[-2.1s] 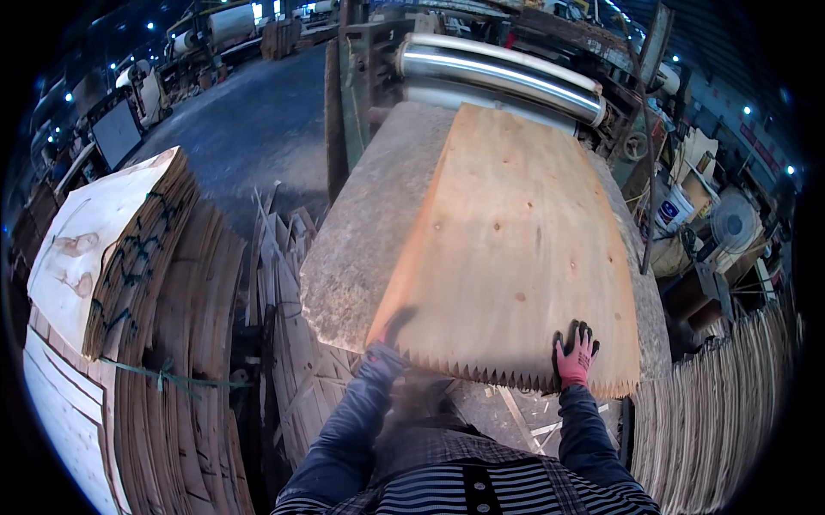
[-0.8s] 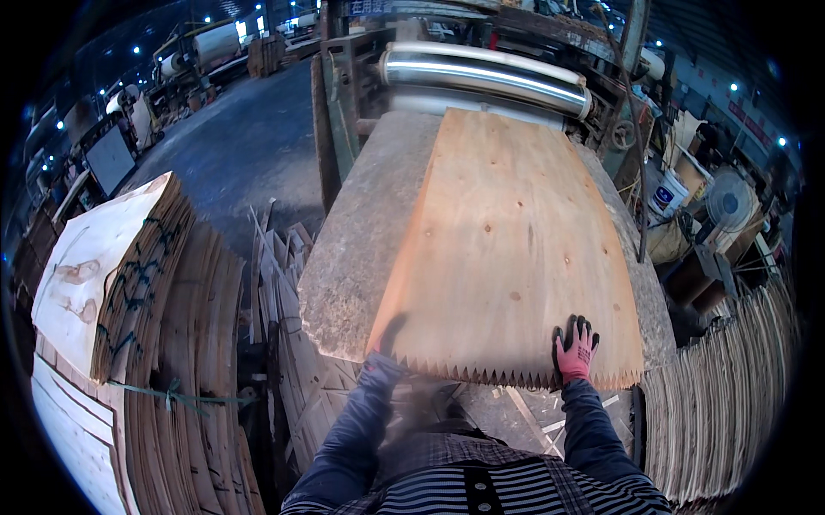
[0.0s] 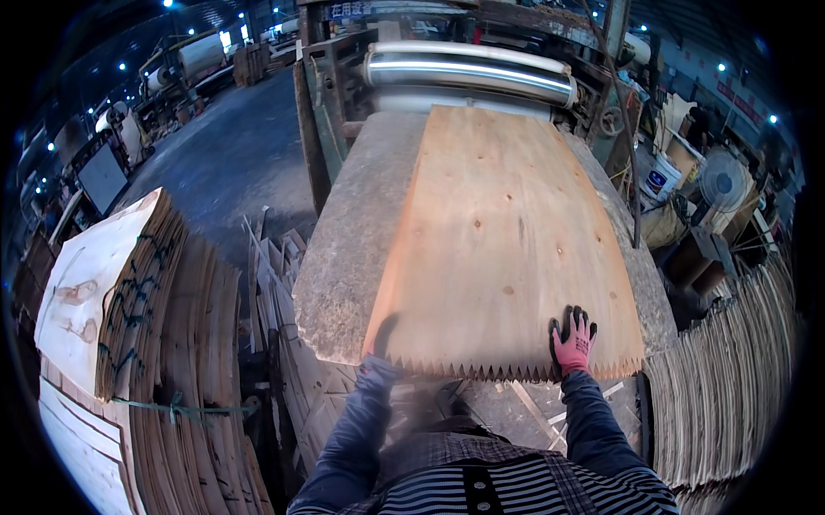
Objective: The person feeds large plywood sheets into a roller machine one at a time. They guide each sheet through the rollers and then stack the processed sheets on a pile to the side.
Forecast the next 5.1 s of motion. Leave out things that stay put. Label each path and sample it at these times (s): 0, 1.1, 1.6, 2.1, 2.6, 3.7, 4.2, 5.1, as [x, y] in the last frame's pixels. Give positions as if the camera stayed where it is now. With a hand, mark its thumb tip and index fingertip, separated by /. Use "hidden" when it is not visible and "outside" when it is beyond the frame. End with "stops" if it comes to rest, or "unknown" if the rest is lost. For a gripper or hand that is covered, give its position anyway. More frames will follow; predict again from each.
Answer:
right hand: [555, 331]/[574, 312] [554, 332]/[573, 313] [553, 332]/[572, 313] [554, 332]/[573, 311] [555, 333]/[574, 313] [551, 333]/[570, 315] [546, 340]/[565, 319] [542, 345]/[556, 323]

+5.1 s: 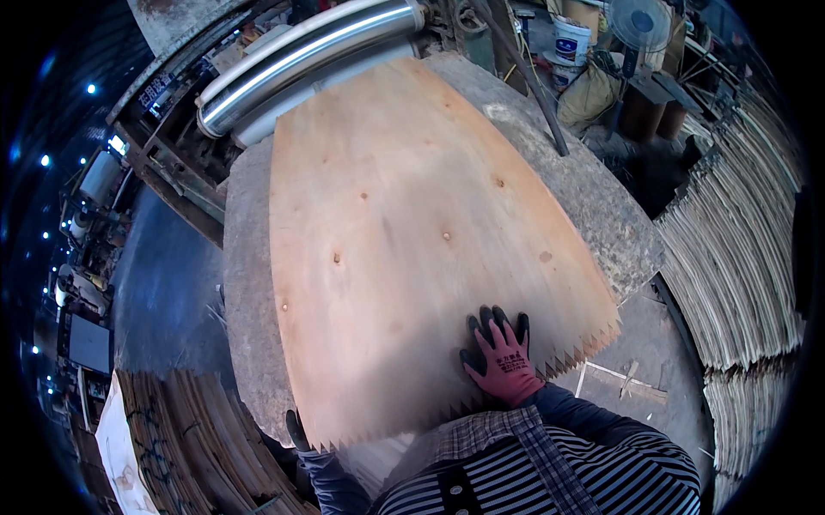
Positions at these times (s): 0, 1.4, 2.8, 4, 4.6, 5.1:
pale knotted veneer sheet: [384, 236] [384, 236] [384, 236] [384, 236] [384, 218] [391, 216]
left hand: [288, 416]/[306, 396] [288, 416]/[304, 395] [289, 414]/[305, 394] [297, 415]/[311, 397] [306, 420]/[319, 422] [311, 411]/[325, 410]
right hand: [468, 366]/[479, 328] [467, 367]/[476, 329] [465, 367]/[474, 327] [475, 368]/[487, 330] [481, 362]/[484, 321] [502, 363]/[505, 324]

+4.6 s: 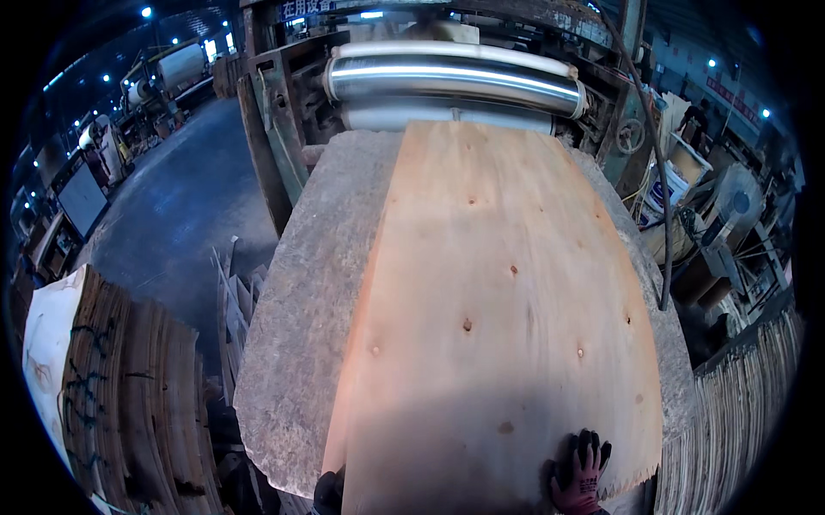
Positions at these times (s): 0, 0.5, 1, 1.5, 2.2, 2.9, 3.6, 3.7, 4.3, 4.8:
pale knotted veneer sheet: [505, 296] [505, 297] [505, 295] [508, 301] [513, 301] [499, 279] [493, 240] [487, 254] [487, 239] [487, 242]
left hand: [321, 473]/[338, 481] [333, 466]/[351, 471] [349, 470]/[367, 468] [370, 486]/[378, 470] [376, 481]/[346, 449] [366, 476]/[337, 445] [363, 479]/[330, 447] [362, 479]/[332, 450] stops
right hand: [552, 474]/[577, 439] [556, 477]/[579, 444] [558, 470]/[581, 440] [556, 479]/[583, 449] [584, 510]/[597, 498] [516, 473]/[530, 447] [497, 434]/[504, 410] [491, 460]/[498, 438] [495, 432]/[496, 413] [493, 433]/[495, 413]

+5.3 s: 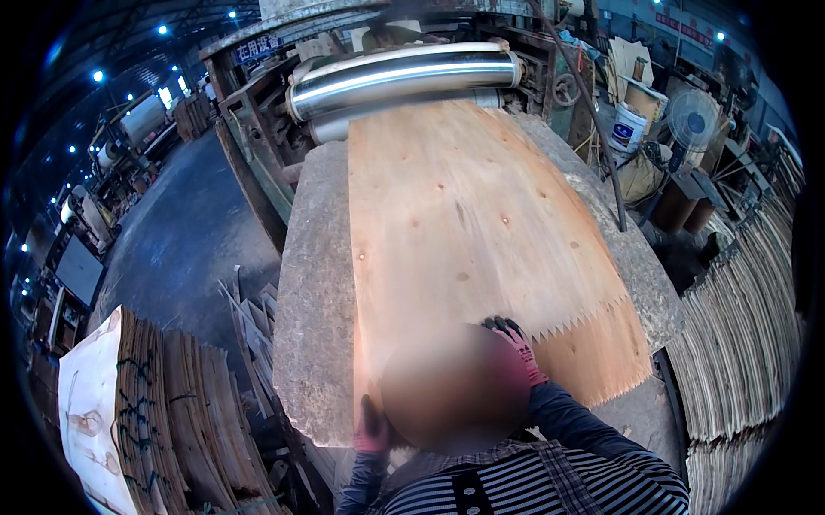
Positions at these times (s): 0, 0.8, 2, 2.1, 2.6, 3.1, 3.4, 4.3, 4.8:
pale knotted veneer sheet: [451, 206] [452, 205] [443, 207] [443, 204] [449, 201] [443, 192] [436, 189] [418, 170] [423, 165]
right hand: [488, 355]/[486, 339] [488, 357]/[485, 339] [488, 370]/[484, 350] [485, 367]/[480, 348] [479, 367]/[475, 349] [481, 370]/[477, 351] [481, 372]/[479, 356] [475, 340]/[467, 322] [467, 313]/[460, 295]

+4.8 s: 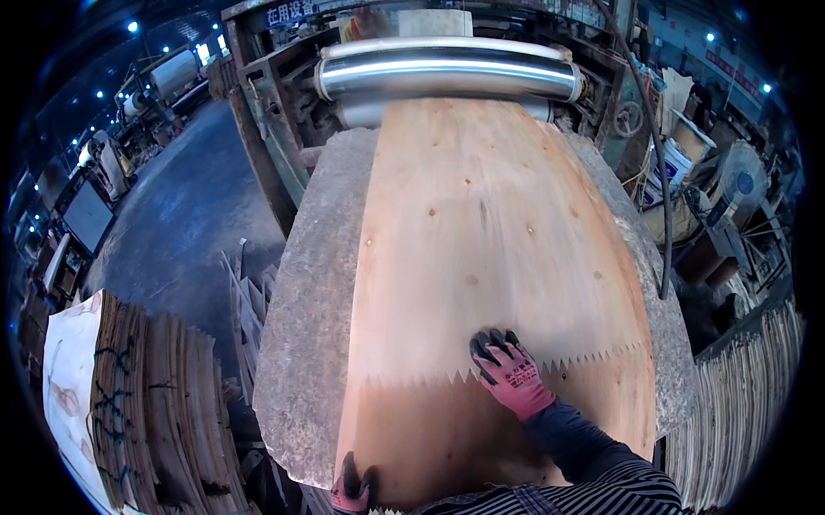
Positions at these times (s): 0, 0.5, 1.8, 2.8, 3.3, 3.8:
pale knotted veneer sheet: [473, 206] [477, 209] [456, 168] hidden hidden hidden
orange veneer sheet: [458, 431] [458, 431] [458, 431] [404, 444] [471, 219] [432, 245]
pale veneer sheet: hidden hidden hidden [449, 493] [449, 493] [450, 391]
left hand: [368, 476]/[348, 457] [369, 475]/[347, 456] [369, 470]/[348, 449] [387, 487]/[360, 459] [372, 479]/[347, 455] [429, 486]/[437, 461]
right hand: [482, 378]/[479, 357] [479, 368]/[474, 347] [483, 433]/[489, 392] [511, 478]/[524, 452] [484, 305]/[492, 274] [514, 489]/[526, 459]

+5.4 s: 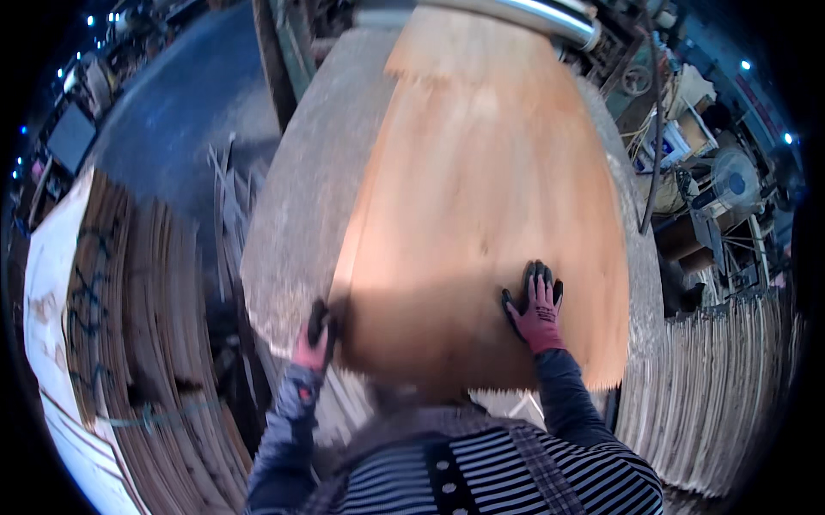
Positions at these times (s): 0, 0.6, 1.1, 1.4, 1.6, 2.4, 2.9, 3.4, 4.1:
orange veneer sheet: [477, 212] [466, 266] [447, 154] [461, 103] [471, 72] hidden hidden hidden hidden
pale veneer sheet: hidden hidden [474, 218] [474, 218] [474, 218] [354, 326] [457, 108] [431, 69] hidden
orange veneer sheet: hidden hidden hidden hidden hidden [307, 318] [307, 318] [421, 237] [393, 254]
left hand: [327, 326]/[317, 306] [341, 332]/[343, 318] [306, 262]/[308, 247] [322, 331]/[312, 305] [353, 353]/[334, 322] [330, 416]/[331, 377] [357, 353]/[340, 322] [372, 331]/[374, 315] [343, 344]/[334, 316]
right hand: [502, 296]/[527, 266] [457, 408]/[474, 382] [506, 308]/[516, 278] [489, 219]/[496, 191] [467, 173]/[479, 148] [509, 442]/[534, 415] [484, 218]/[492, 195] [456, 294]/[471, 251] [485, 389]/[508, 358]

